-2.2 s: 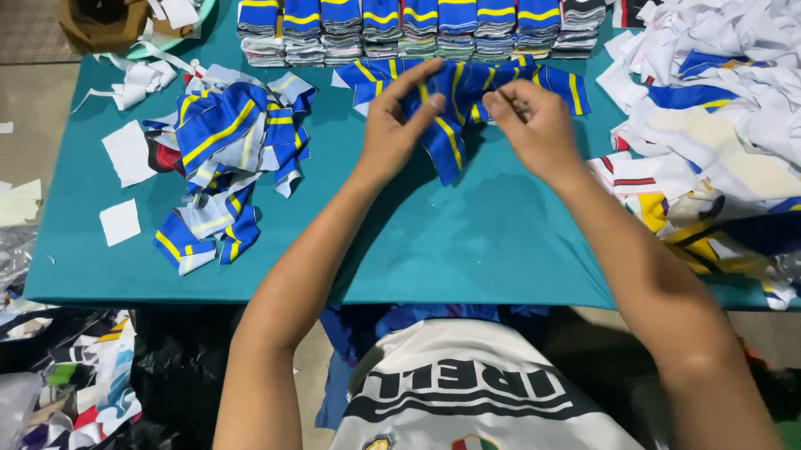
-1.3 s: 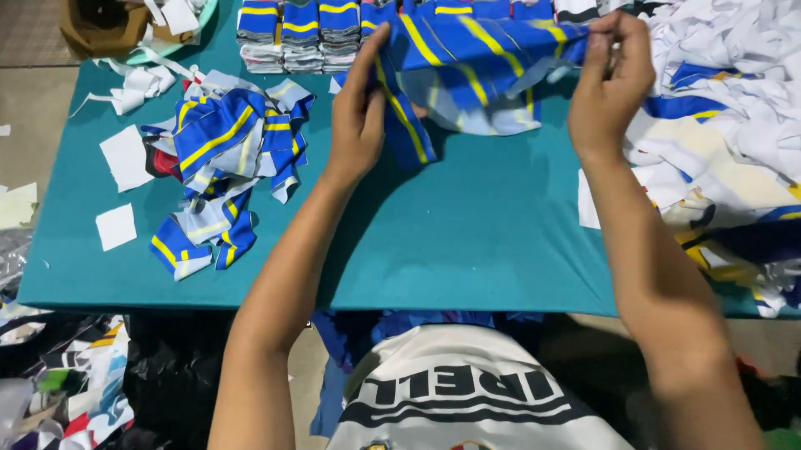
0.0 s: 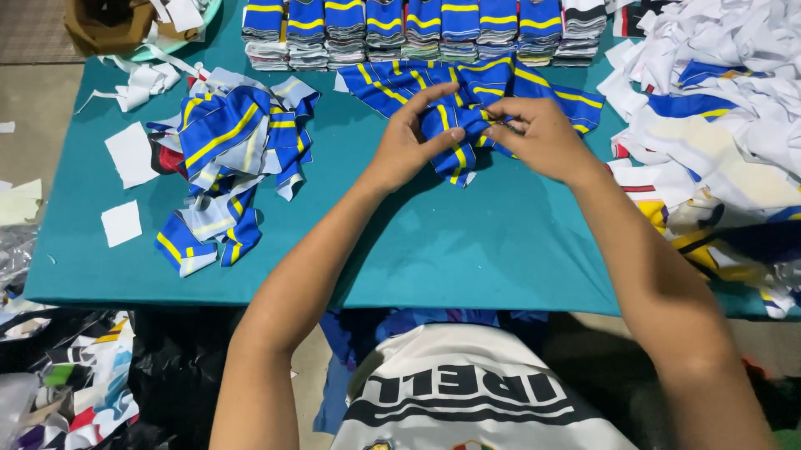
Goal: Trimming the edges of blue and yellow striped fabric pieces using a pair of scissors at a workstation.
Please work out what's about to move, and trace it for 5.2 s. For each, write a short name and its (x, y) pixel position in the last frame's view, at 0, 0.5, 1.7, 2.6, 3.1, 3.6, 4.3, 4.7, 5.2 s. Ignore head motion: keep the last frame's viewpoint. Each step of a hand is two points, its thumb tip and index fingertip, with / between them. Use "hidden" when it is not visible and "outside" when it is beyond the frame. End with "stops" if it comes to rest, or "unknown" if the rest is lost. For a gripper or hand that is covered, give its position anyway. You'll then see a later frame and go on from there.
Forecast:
small scissors: (503, 121) (475, 108) (479, 142) (482, 144) (485, 144) (487, 143) (479, 145) stops
left hand: (458, 127)/(456, 86) (441, 109)/(457, 93) (471, 139)/(458, 76) (475, 145)/(461, 73) (477, 155)/(465, 73) (478, 161)/(466, 73) (466, 137)/(455, 73) (468, 141)/(455, 71) (468, 141)/(449, 65)
right hand: (488, 129)/(479, 113) (488, 113)/(485, 149) (477, 113)/(478, 158) (480, 111)/(481, 157) (484, 106)/(482, 155) (484, 106)/(485, 155) (475, 115)/(475, 160) stops

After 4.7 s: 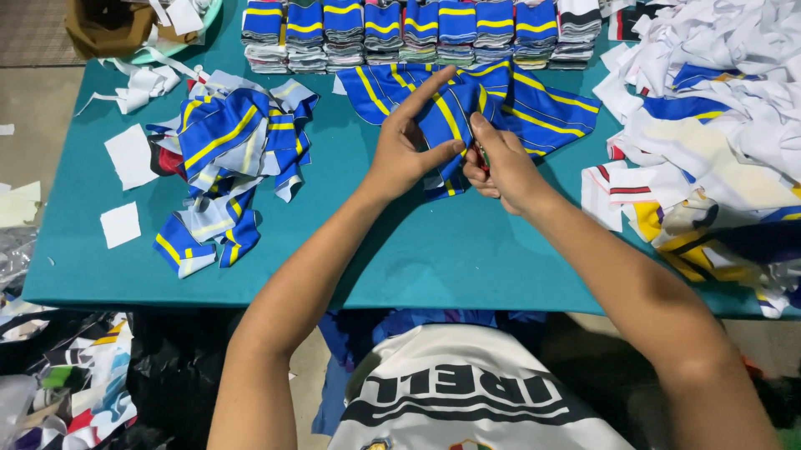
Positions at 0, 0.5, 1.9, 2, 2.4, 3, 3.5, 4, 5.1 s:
left hand: (464, 142)/(450, 73) (464, 142)/(445, 66) (467, 169)/(468, 79) (471, 168)/(467, 78) (459, 130)/(460, 93) (472, 149)/(461, 81) (472, 149)/(451, 70) (479, 165)/(464, 79) (470, 154)/(464, 81)

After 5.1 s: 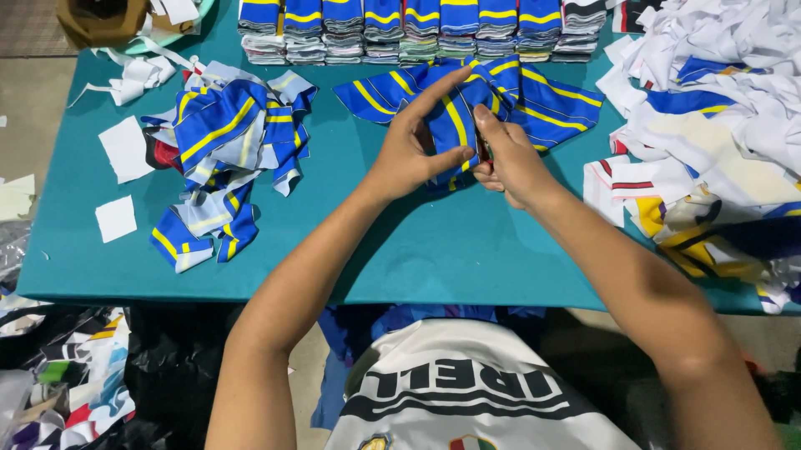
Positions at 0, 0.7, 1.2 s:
small scissors: (481, 143) (469, 130) (480, 143)
left hand: (472, 149)/(466, 73) (459, 124)/(458, 80) (476, 148)/(469, 82)

